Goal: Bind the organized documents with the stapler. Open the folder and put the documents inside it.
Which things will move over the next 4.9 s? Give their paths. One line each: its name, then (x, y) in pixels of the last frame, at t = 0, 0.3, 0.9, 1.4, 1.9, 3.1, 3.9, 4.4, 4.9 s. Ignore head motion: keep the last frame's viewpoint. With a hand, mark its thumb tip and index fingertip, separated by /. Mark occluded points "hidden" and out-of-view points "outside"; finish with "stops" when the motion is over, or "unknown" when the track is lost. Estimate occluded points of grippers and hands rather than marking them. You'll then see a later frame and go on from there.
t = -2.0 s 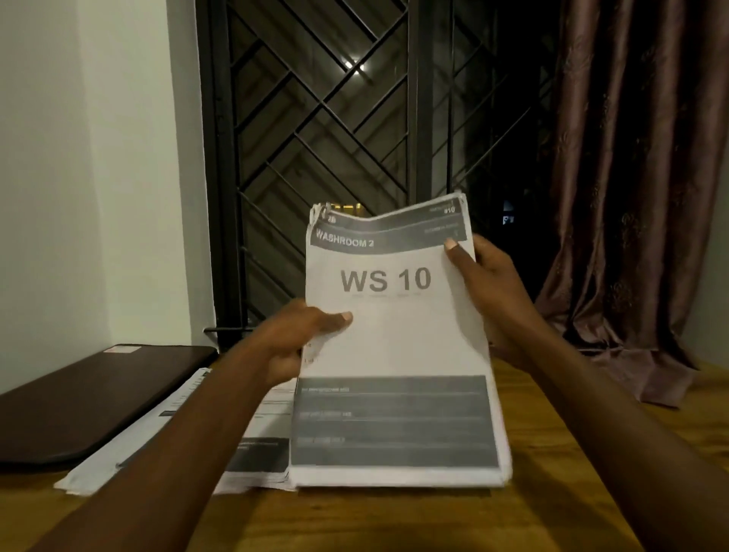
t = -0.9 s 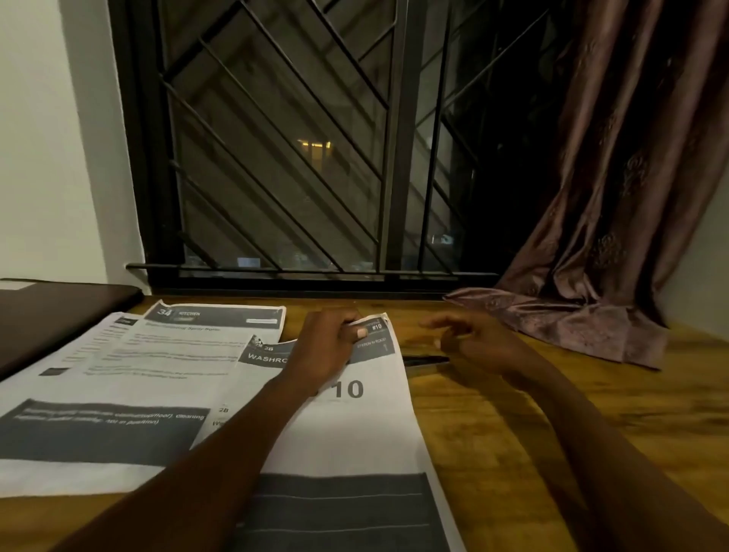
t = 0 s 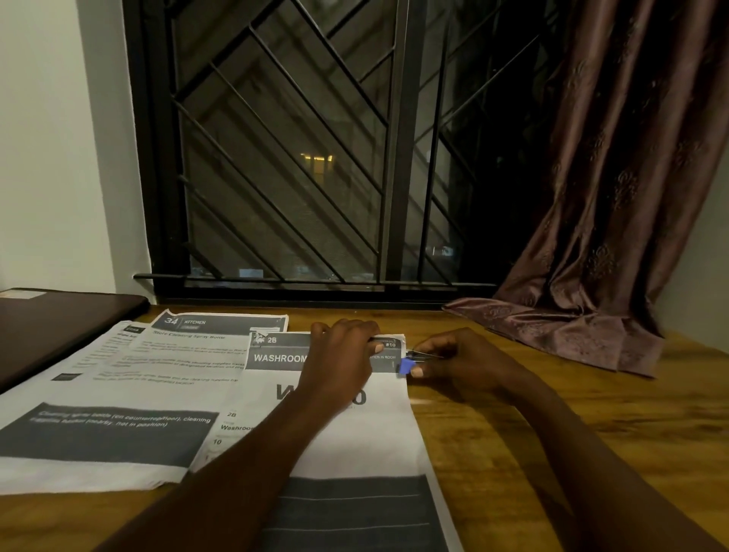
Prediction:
WS 10 document bundle: (342, 430) (344, 429) (343, 432) (344, 434) (344, 428) (252, 381) (212, 391) (207, 391) (261, 395)
stack of printed kitchen documents: (148, 387) (148, 387) (148, 387) (148, 387) (148, 387) (148, 387) (148, 387) (92, 470) (165, 434)
small metal and blue stapler: (424, 362) (407, 359) (402, 355) (412, 372) (461, 382) (466, 373) stops
left hand: (379, 336)/(379, 333) (380, 337)/(380, 330) (385, 361)/(388, 350) (395, 378)/(394, 346) (376, 314)/(379, 313) (115, 354)/(99, 339) (128, 371)/(112, 357) (124, 362)/(108, 354) (163, 360)/(147, 347)
right hand: (408, 369)/(404, 357) (393, 369)/(394, 360) (399, 362)/(396, 359) (400, 388)/(400, 372) (410, 338)/(406, 350) (263, 369)/(291, 347) (230, 361)/(235, 352) (204, 364)/(230, 348) (283, 370)/(286, 357)

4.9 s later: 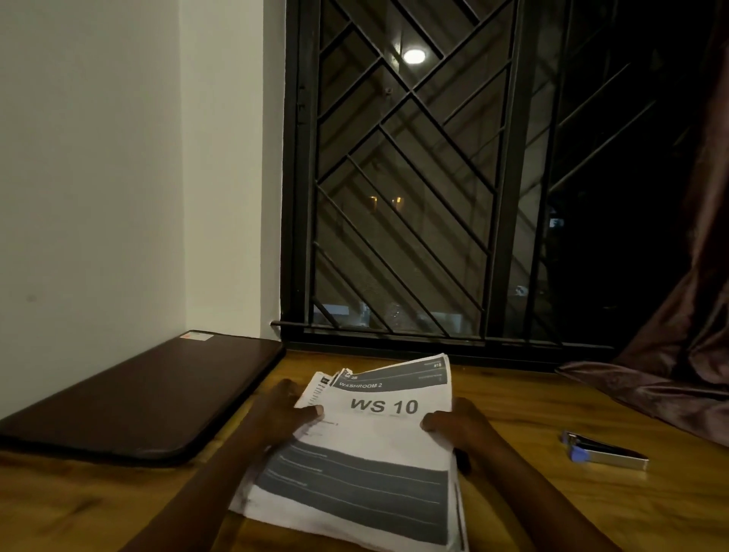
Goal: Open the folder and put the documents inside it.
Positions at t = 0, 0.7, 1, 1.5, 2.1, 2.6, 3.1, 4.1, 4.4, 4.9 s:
WS 10 document bundle: (370, 442) (430, 453) (435, 453) (486, 458) (492, 447) stops
stack of printed kitchen documents: (347, 478) (442, 497) (457, 506) (501, 514) hidden hidden hidden hidden hidden hidden
brown and black zip folder: (148, 393) (148, 393) (148, 393) (148, 393) (148, 393) (162, 398) (188, 405) (311, 290) (297, 304) (276, 448)
left hand: (324, 407)/(307, 394) (374, 393)/(367, 384) (406, 392)/(401, 383) (464, 406)/(445, 388) (198, 378)/(180, 359) (141, 383)/(104, 379) (145, 369)/(97, 395) (192, 242)/(235, 264) (174, 261)/(216, 283) (213, 416)/(218, 383)
right hand: (421, 427)/(423, 414) (479, 408)/(489, 396) (491, 422)/(496, 397) (512, 421)/(512, 394) (301, 385)/(310, 395) (232, 374)/(246, 372) (254, 372)/(270, 373) (365, 289)/(379, 263) (365, 330)/(375, 296) (364, 413)/(350, 424)

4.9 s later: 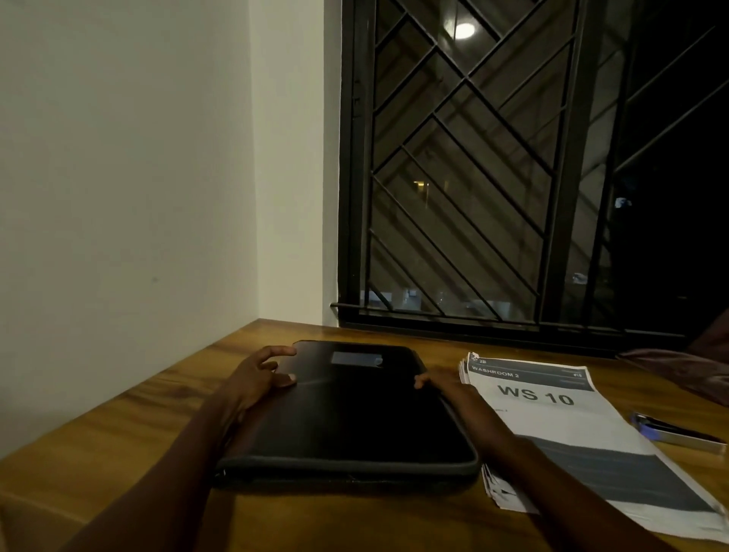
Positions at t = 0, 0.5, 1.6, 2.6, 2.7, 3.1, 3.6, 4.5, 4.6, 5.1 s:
brown and black zip folder: (347, 407) (355, 413) (347, 410) (363, 410) (362, 412) (359, 411) (353, 412) (358, 414) (359, 413) (350, 403)
left hand: (296, 377)/(297, 352) (321, 361)/(332, 356) (345, 346)/(338, 342) (341, 343)/(340, 336) (342, 344)/(339, 341) (343, 344)/(337, 345) (343, 345)/(339, 344) (343, 345)/(334, 340) (343, 346)/(334, 340) (346, 392)/(345, 370)
right hand: (426, 381)/(413, 390) (423, 368)/(411, 374) (323, 331)/(324, 333) (356, 332)/(356, 336) (364, 332)/(364, 335) (389, 336)/(389, 338) (418, 341)/(417, 345) (428, 386)/(429, 384) (431, 393)/(431, 392) (435, 398)/(435, 397)

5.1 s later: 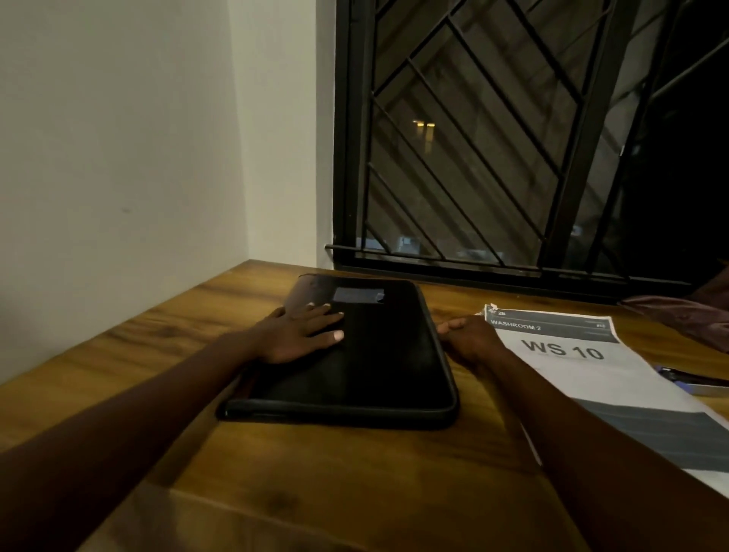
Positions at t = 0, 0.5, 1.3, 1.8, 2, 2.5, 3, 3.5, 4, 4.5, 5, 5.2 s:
brown and black zip folder: (347, 345) (357, 343) (367, 350) (361, 346) (364, 346) (355, 348) (346, 354) (375, 373) (380, 367) (344, 361) (297, 352) (289, 355)
left hand: (344, 333)/(343, 311) (341, 336)/(339, 314) (343, 346)/(338, 319) (334, 336)/(329, 321) (332, 333)/(326, 319) (340, 299)/(325, 270) (386, 308)/(367, 292) (446, 341)/(421, 320) (515, 361)/(480, 303) (384, 184)/(411, 195) (237, 240)/(229, 218) (222, 250)/(204, 233)
right hand: (435, 341)/(436, 339) (459, 392)/(457, 418) (270, 412)/(280, 421) (274, 415)/(286, 417) (280, 401)/(278, 403) (423, 293)/(454, 274) (416, 305)/(428, 321) (447, 330)/(466, 333) (478, 293)/(485, 328) (465, 277)/(457, 298) (407, 284)/(404, 298) (400, 287)/(401, 286)

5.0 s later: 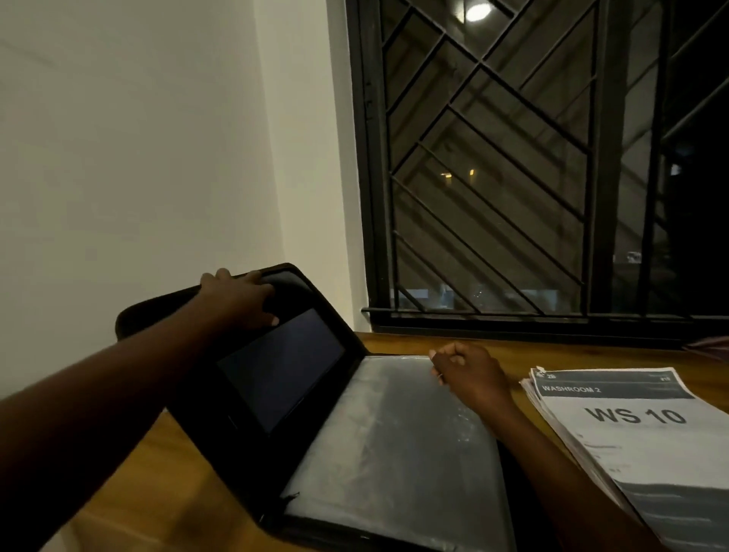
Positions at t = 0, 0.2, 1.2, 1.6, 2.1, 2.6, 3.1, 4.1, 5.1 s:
WS 10 document bundle: (655, 458) (655, 458) (655, 458) (655, 458) (690, 465) (695, 474) (688, 473) (626, 299) (539, 322)
brown and black zip folder: (336, 421) (329, 425) (338, 452) (344, 433) stops
left hand: (277, 320)/(270, 301) (265, 329)/(250, 314) (394, 395)/(396, 373) (415, 406)/(411, 377) (497, 382)/(503, 376) (542, 373)/(542, 377) (556, 382)/(541, 362) (500, 290)/(525, 300) (423, 375)/(420, 376)
right hand: (433, 349)/(432, 363) (427, 352)/(429, 350) (449, 387)/(479, 365) (473, 388)/(495, 371) (630, 380)/(627, 374) (667, 398)/(687, 382) (697, 383)/(703, 377) (689, 315)/(679, 307) (574, 351)/(573, 344)

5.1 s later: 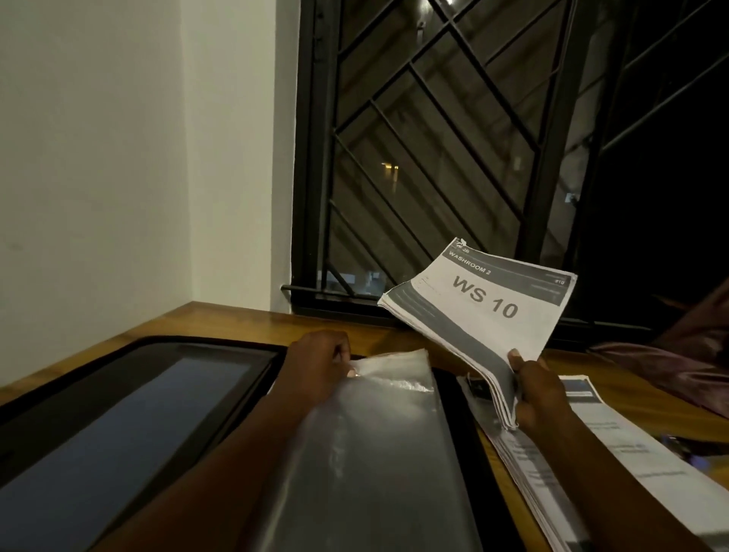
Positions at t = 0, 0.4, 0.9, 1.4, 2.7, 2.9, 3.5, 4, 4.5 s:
WS 10 document bundle: (478, 319) (498, 317) (508, 306) (406, 233) (381, 307) (377, 308) (374, 337) (368, 344) (361, 363)
left hand: (347, 369)/(344, 370) (341, 346)/(347, 347) (365, 373)/(373, 375) (364, 375)/(371, 369) (292, 356)/(304, 360) (298, 355)/(306, 360) (381, 361)/(366, 363) (431, 361)/(427, 362) (412, 369)/(405, 365)
right hand: (506, 351)/(505, 344) (521, 353)/(522, 349) (521, 342)/(523, 337) (434, 267)/(443, 258) (420, 320)/(417, 313) (419, 318)/(416, 311) (402, 328)/(399, 334) (419, 357)/(410, 350) (411, 335)/(411, 316)

